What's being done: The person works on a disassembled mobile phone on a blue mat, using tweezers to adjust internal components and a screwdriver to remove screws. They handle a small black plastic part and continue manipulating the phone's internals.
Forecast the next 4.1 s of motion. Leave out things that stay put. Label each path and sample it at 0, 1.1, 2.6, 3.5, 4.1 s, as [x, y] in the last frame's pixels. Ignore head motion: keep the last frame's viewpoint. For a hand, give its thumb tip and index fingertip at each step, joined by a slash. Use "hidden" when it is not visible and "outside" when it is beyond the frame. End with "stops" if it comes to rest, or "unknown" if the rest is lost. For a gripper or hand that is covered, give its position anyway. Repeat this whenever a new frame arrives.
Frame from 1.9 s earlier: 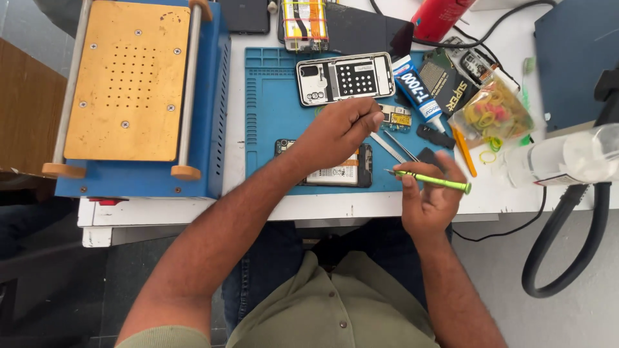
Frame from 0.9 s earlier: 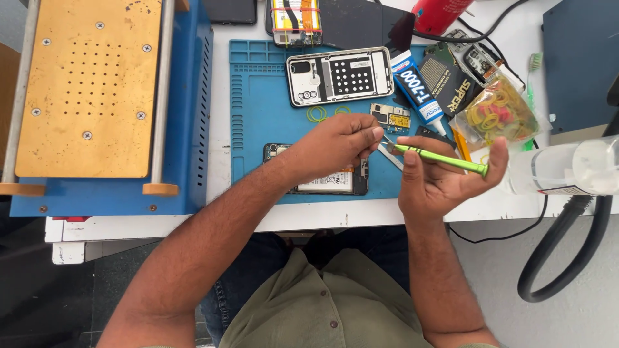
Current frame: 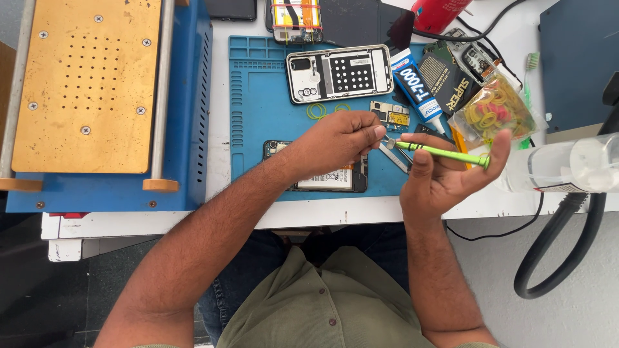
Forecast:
green precision screwdriver: [441, 152] [407, 138] [398, 130] [434, 142] [410, 150]
left hand: [383, 127]/[373, 151] [370, 174]/[347, 136] [369, 173]/[348, 138] [326, 72]/[326, 72] [317, 75]/[322, 71]
right hand: [423, 149]/[500, 140] [396, 138]/[435, 113] [384, 127]/[411, 88] [423, 143]/[479, 119] [401, 152]/[449, 128]

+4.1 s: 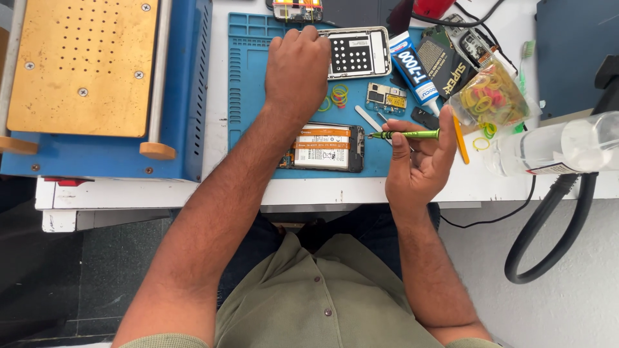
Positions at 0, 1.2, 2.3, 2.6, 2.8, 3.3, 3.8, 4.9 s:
green precision screwdriver: [406, 134] [456, 128] [387, 113] [385, 106] [384, 105] [385, 110] [390, 109] [407, 143]
left hand: [315, 60]/[321, 56] [394, 101]/[388, 119] [332, 38]/[331, 37] [323, 52]/[328, 43] [322, 52]/[329, 45] [326, 50]/[327, 48] [325, 50]/[326, 47] [331, 50]/[331, 51]
right hand: [398, 136]/[446, 113] [447, 129]/[531, 122] [382, 117]/[403, 86] [376, 108]/[397, 69] [375, 107]/[397, 69] [371, 114]/[396, 75] [373, 110]/[404, 70] [388, 144]/[448, 116]

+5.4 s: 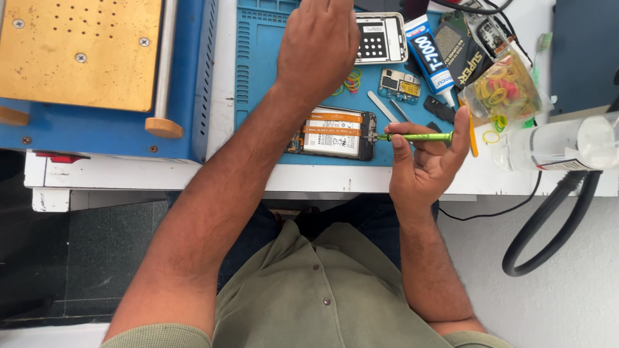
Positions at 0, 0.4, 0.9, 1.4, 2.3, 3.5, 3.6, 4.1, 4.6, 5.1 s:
green precision screwdriver: [416, 137] [423, 141] [420, 158] [413, 156] [416, 142] [392, 149] [396, 147] [399, 143] [395, 139] [394, 141]
left hand: [353, 14]/[348, 4] [376, 107]/[370, 111] [347, 120]/[347, 138] [348, 119]/[350, 136] [354, 128]/[362, 138] [366, 198]/[359, 160] [366, 198]/[359, 160] [367, 200]/[359, 159] [365, 198]/[358, 159] [364, 197]/[355, 162]
right hand: [398, 136]/[461, 115] [409, 138]/[480, 125] [404, 159]/[497, 155] [393, 155]/[474, 150] [397, 138]/[478, 128] [391, 155]/[407, 126] [382, 149]/[401, 117] [385, 140]/[406, 108] [390, 132]/[411, 95] [383, 140]/[405, 108]

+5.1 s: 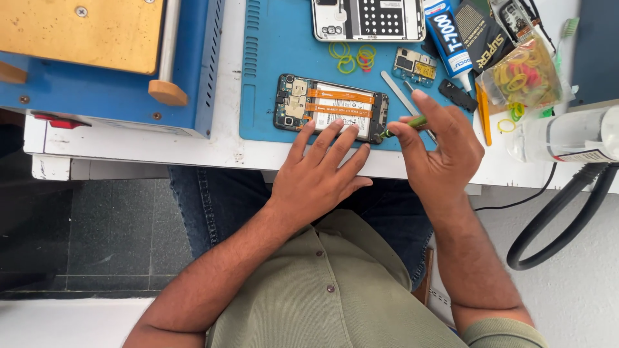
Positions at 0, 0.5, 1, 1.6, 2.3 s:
green precision screwdriver: [404, 126] [405, 125] [447, 114] [436, 117] [435, 121]
left hand: [369, 183]/[362, 148] [369, 182]/[361, 146] [365, 168]/[360, 143] [370, 36]/[376, 35] [350, 24]/[354, 21]
right hand: [393, 124]/[419, 90] [390, 123]/[420, 84] [428, 109]/[493, 84] [420, 117]/[478, 92] [422, 117]/[480, 92]

